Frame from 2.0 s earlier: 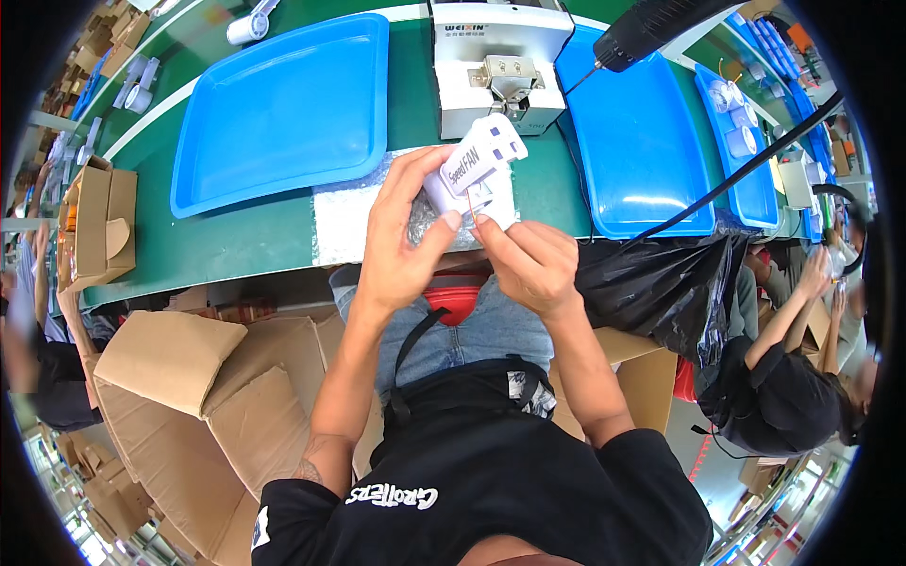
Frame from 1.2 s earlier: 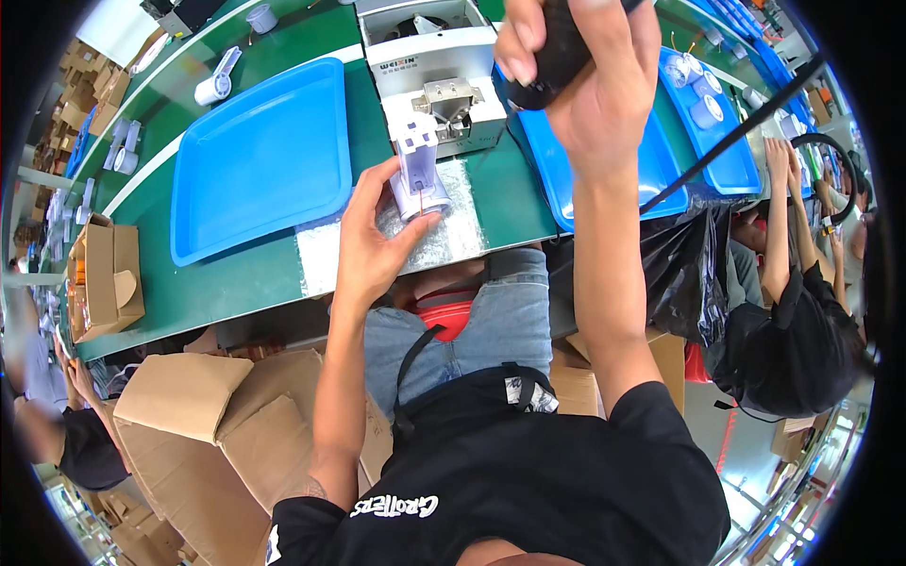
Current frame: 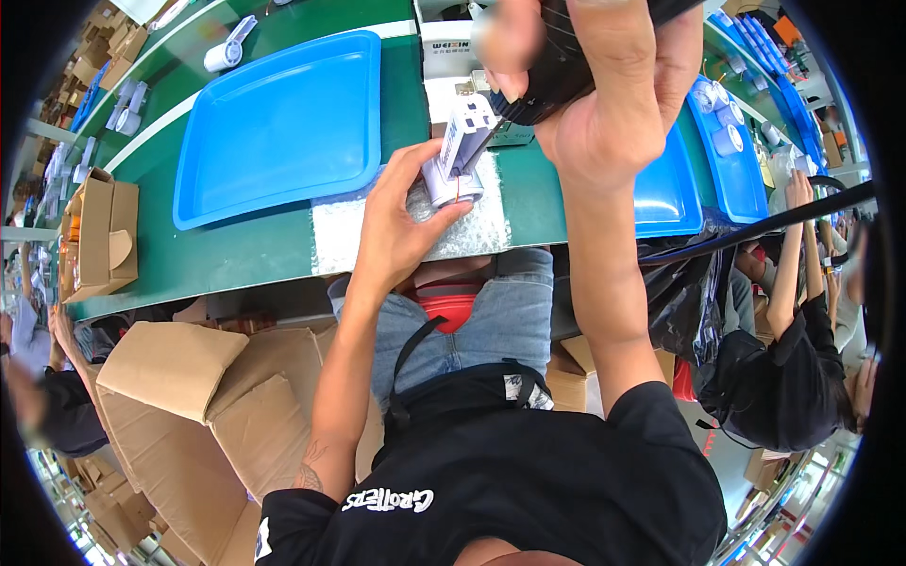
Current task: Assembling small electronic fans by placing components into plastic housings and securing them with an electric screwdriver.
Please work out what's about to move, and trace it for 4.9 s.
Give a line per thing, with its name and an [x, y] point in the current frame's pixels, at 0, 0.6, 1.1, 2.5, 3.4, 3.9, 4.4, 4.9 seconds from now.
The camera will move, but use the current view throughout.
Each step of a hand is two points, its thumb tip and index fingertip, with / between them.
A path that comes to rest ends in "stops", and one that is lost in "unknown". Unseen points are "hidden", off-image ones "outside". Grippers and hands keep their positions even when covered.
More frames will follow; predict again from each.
black electric screwdriver: [587, 42] [610, 51] [546, 3] [518, 33] [558, 4] [623, 26] [610, 30] [608, 27]

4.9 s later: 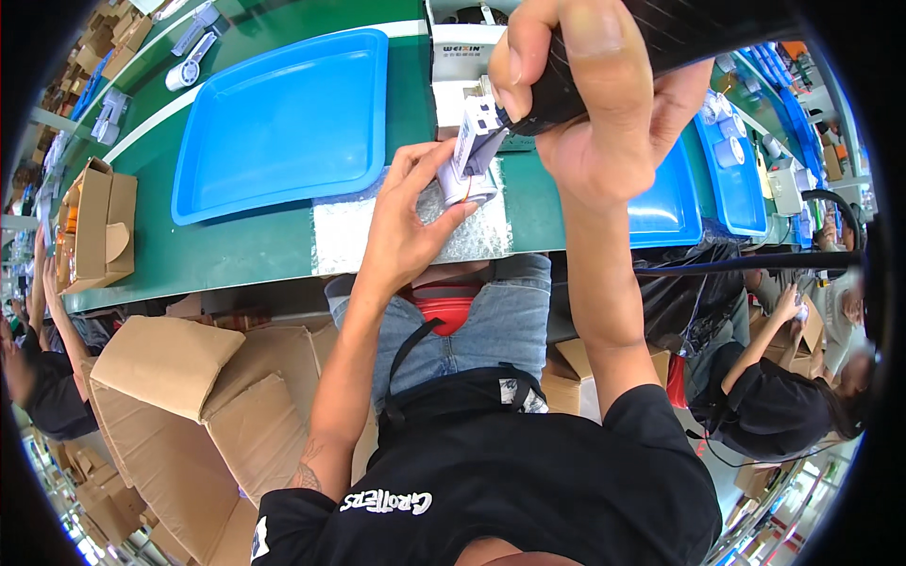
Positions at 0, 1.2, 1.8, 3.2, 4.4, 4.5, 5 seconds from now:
black electric screwdriver: [630, 45] [667, 26] [621, 36] [620, 10] [669, 17] stops
lavender handheld fan assembly: hidden [463, 152] [472, 153] [460, 147] [289, 0] stops

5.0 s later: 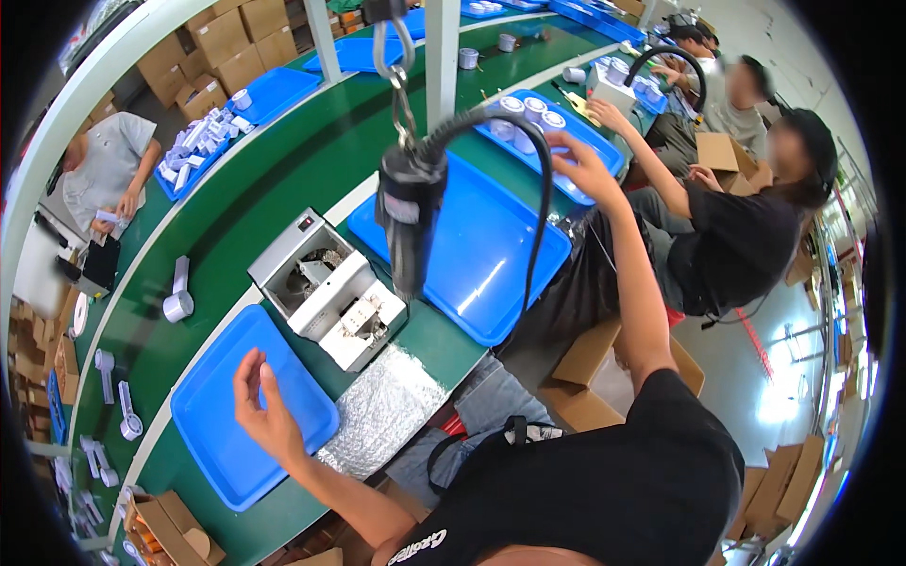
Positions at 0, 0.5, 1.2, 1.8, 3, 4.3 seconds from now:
round lavender fan head with wires: hidden hidden [531, 236] [532, 234] [506, 253] [394, 387]
round lavender fan head with wires: hidden hidden [503, 242] [510, 237] [485, 233] [470, 245]
lavender fan handle housing: hidden hidden hidden hidden [238, 413] [319, 369]
bunch of lavender fan handle housings: hidden hidden hidden outside [247, 416] [244, 416]
left hand: [264, 370]/[256, 357] [275, 535]/[264, 525] outside [335, 564]/outside [258, 436]/[249, 432] [304, 371]/[298, 351]
right hand: [541, 158]/[539, 146] [548, 123]/[535, 103] [514, 226]/[490, 199] [512, 231]/[509, 188] [497, 219]/[491, 212] [373, 381]/[364, 358]

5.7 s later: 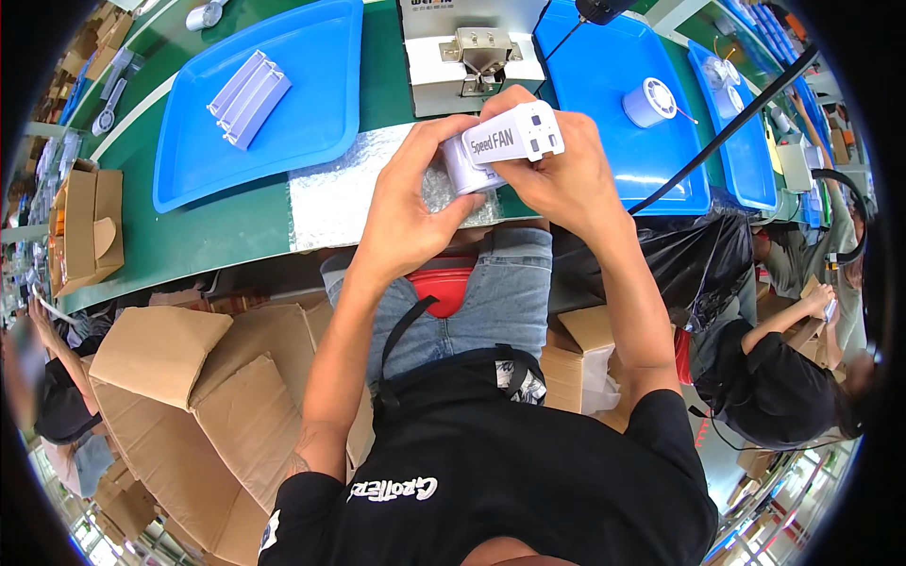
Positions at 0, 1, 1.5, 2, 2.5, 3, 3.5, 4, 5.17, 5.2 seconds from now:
black electric screwdriver: [602, 7] [602, 7] [602, 7] outside outside outside outside outside [581, 6] [566, 1]
round lavender fan head with wires: [470, 166] [472, 164] [468, 161] [467, 168] [442, 149] [444, 146] [446, 146] [449, 146] [461, 143] [460, 144]
lavender fan handle housing: [510, 136] [513, 134] [505, 125] [460, 122] [434, 106] [445, 98] [454, 96] [452, 99] [462, 91] [461, 92]
left hand: [479, 198]/[471, 126] [493, 191]/[480, 125] [495, 188]/[478, 125] [483, 193]/[461, 129] [462, 177]/[434, 114] [466, 176]/[436, 112] [471, 173]/[437, 110] [467, 172]/[437, 110] [472, 172]/[451, 109] [472, 171]/[451, 108]
right hand: [492, 158]/[489, 123] [495, 155]/[491, 115] [516, 199]/[542, 155] outside unknown

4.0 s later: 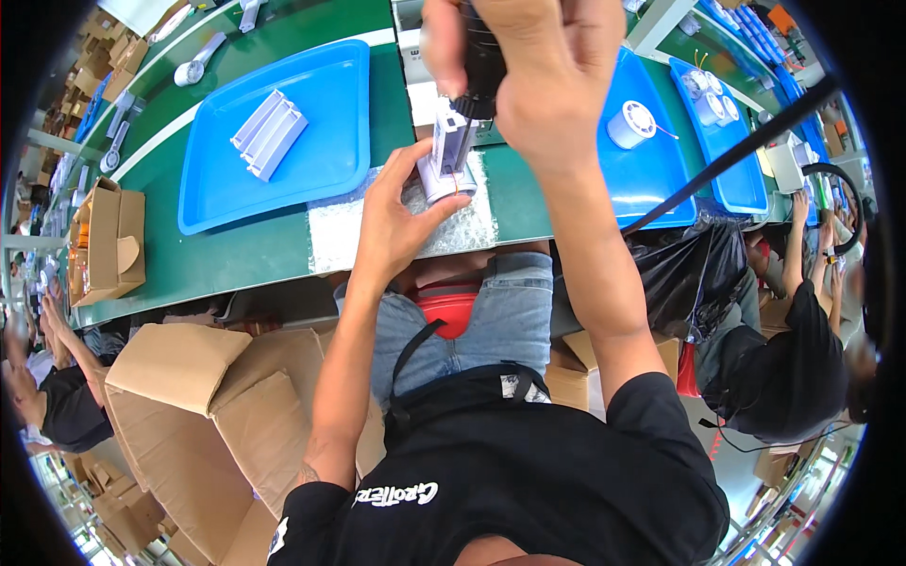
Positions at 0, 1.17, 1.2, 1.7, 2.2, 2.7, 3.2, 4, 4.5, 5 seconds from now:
black electric screwdriver: [488, 45] [545, 54] [533, 52] [514, 49] [471, 47] outside [594, 49] [525, 11] [751, 128] outside
round lavender fan head with wires: [449, 178] [461, 177] [461, 178] [460, 179] [460, 179] [465, 176] [459, 176] [457, 178] [333, 156] [308, 25]
lavender fan handle housing: [450, 136] [459, 129] [458, 130] [459, 137] [457, 145] [456, 130] [460, 129] [458, 136] [276, 88] outside
left hand: [466, 201]/[438, 147] [470, 201]/[450, 145] [470, 200]/[450, 144] [473, 203]/[451, 144] [471, 203]/[452, 146] [468, 200]/[451, 141] [469, 198]/[447, 140] [470, 198]/[446, 141] [350, 158]/[327, 109] [303, 17]/[288, 21]
right hand: outside outside outside outside outside outside outside outside [761, 171]/[701, 51] [495, 300]/[487, 269]

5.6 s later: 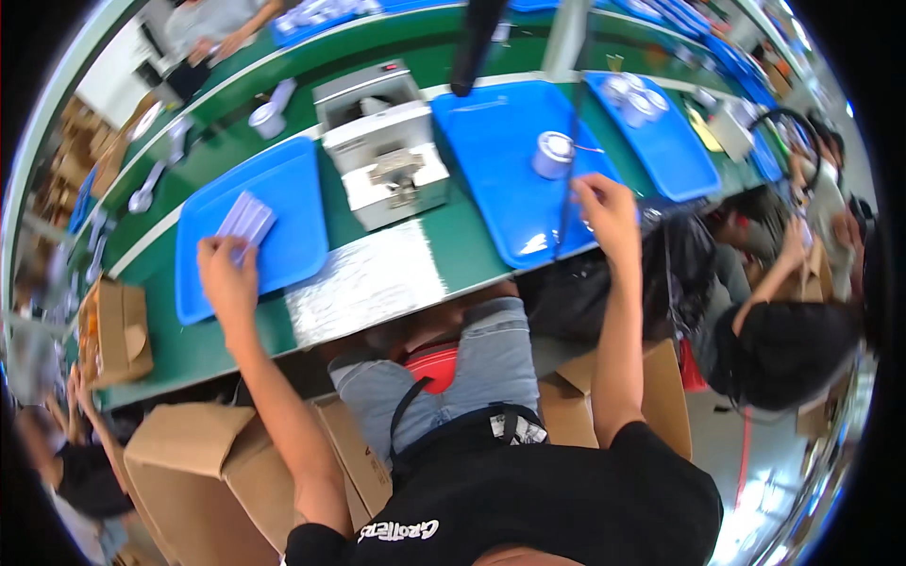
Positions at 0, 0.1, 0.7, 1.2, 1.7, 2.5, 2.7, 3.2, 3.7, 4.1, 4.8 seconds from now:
round lavender fan head with wires: [553, 154] [553, 154] [628, 292] [430, 330] [421, 309] [395, 261] [402, 263] stops
lavender fan handle housing: [252, 233] [251, 225] [276, 250] [317, 244] [312, 235] [328, 238] [346, 241] [367, 251] [374, 260] [374, 251] [396, 241]
left hand: [255, 250]/[245, 241] [256, 245]/[245, 235] [303, 239]/[318, 219] [348, 239]/[350, 220] [357, 239]/[340, 214] [382, 250]/[356, 216] [396, 257]/[374, 224] [403, 264]/[386, 229] [402, 265]/[386, 233] [409, 271]/[391, 231] [423, 280]/[400, 232]
right hand: [582, 183]/[580, 187] [579, 174]/[584, 175] [651, 333]/[622, 222] [426, 354]/[410, 316] [416, 334]/[402, 292] [405, 297]/[398, 250] [406, 296]/[410, 242] [411, 293]/[419, 242] [406, 293]/[420, 241] [408, 292]/[419, 241] [423, 287]/[419, 241]

